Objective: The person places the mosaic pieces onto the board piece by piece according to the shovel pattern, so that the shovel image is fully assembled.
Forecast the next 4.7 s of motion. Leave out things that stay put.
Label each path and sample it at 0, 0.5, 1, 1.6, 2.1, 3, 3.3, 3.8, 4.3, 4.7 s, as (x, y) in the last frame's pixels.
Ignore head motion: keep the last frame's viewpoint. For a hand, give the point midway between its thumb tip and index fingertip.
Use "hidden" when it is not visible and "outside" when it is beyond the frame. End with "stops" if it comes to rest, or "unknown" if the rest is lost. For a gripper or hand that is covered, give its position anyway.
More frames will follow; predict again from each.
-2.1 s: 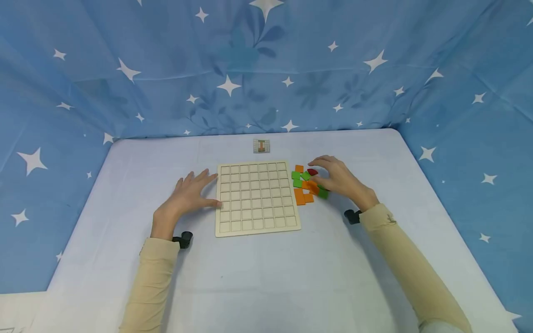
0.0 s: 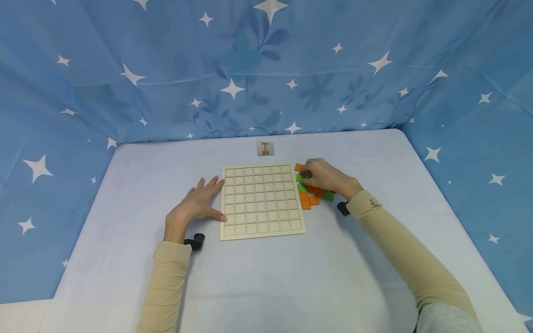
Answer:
green square tile: (300, 178) (300, 176) (297, 173) (285, 169) (276, 169) (266, 170) stops
right hand: (304, 180) (304, 179) (301, 174) (289, 170) (280, 171) (269, 171) (269, 172) (269, 172) (278, 169) (289, 170)

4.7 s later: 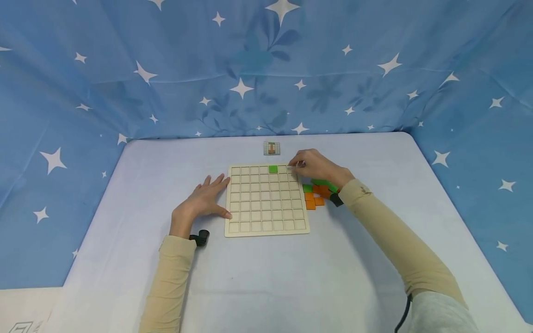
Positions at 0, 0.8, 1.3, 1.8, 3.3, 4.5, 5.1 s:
green square tile: (307, 189) (307, 189) (308, 188) (308, 187) (303, 179) (283, 170) (275, 169)
right hand: (295, 170) (310, 181) (311, 188) (311, 191) (308, 181) (286, 171) (278, 171)

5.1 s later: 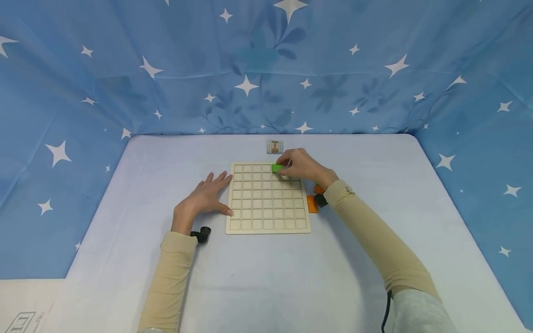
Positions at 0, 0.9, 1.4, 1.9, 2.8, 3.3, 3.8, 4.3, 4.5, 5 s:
green square tile: (278, 168) (268, 167) stops
right hand: (281, 170) (270, 168) (269, 170) (273, 168) (291, 173) (305, 175) (316, 177) (324, 180) stops

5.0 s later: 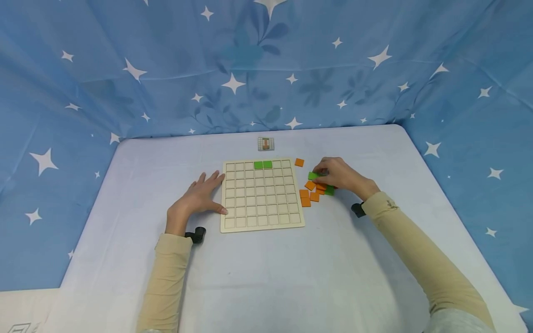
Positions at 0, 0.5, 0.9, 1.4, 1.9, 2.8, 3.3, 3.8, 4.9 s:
green square tile: (313, 176) (310, 174) (303, 173) (292, 170) (282, 169) (265, 166) (257, 166) (251, 165) (247, 165)
right hand: (317, 178) (315, 177) (308, 174) (296, 172) (286, 170) (271, 168) (261, 167) (255, 167) (251, 168)

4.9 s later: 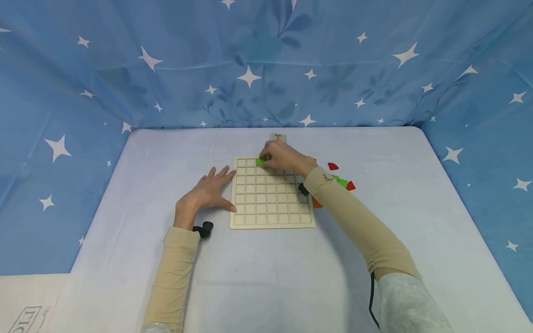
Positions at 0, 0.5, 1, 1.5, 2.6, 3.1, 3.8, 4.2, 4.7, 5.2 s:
orange square tile: (324, 188) (324, 188) (324, 188) (324, 188) (324, 188) (325, 190) (327, 190) (329, 188) (324, 181) (314, 177)
right hand: (263, 165) (273, 164) (296, 170) (315, 173) (328, 190) (328, 193) (329, 194) (330, 190) (324, 183) (315, 179)

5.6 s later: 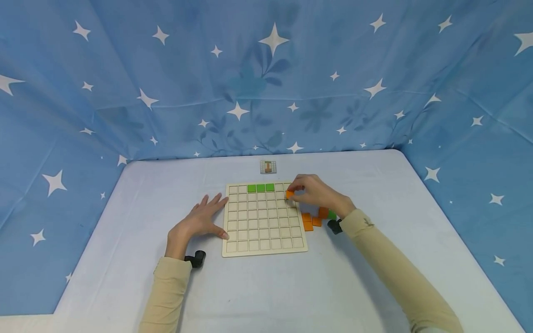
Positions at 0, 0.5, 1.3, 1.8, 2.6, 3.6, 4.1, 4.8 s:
orange square tile: (290, 194) (280, 193) (268, 193) (263, 195) stops
right hand: (292, 195) (282, 195) (269, 196) (263, 198) (263, 198) (284, 198) (294, 203) (306, 215)

